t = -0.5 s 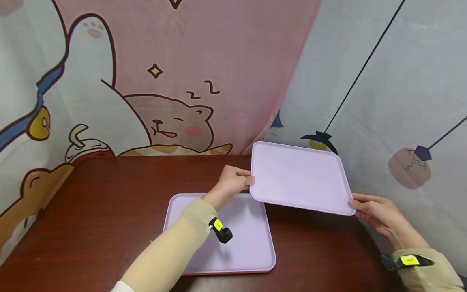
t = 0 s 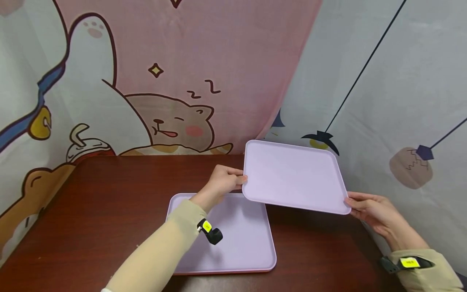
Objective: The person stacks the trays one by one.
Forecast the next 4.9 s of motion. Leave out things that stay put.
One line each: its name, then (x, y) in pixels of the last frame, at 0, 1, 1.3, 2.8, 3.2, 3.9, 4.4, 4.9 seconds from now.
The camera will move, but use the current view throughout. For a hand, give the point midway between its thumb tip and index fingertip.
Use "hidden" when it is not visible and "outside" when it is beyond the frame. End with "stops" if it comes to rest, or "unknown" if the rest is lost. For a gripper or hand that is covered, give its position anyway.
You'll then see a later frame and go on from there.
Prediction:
lavender plastic tray: (294, 176) (276, 179) (269, 180) (250, 186) (245, 189) (237, 193) (232, 197) (229, 200)
left hand: (252, 177) (231, 183) (224, 185) (202, 196) (195, 199) (187, 203) (181, 209) (176, 212)
right hand: (349, 198) (333, 198) (327, 200) (312, 203) (306, 205) (299, 209) (295, 214) (291, 218)

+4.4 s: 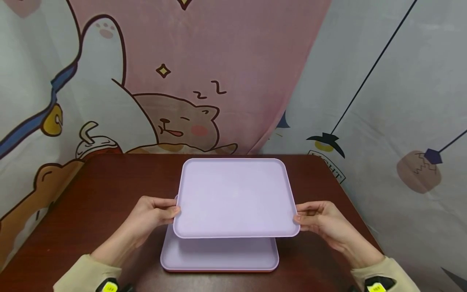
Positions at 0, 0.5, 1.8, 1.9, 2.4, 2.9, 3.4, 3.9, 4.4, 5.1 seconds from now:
lavender plastic tray: (236, 196) (232, 200) (224, 210) (224, 211) (224, 217) (222, 220) (222, 223) (221, 226) stops
left hand: (185, 207) (181, 210) (174, 220) (173, 222) (173, 228) (173, 231) (173, 234) (173, 236) stops
right hand: (298, 215) (295, 219) (288, 230) (287, 232) (286, 237) (285, 240) (283, 244) (282, 247) stops

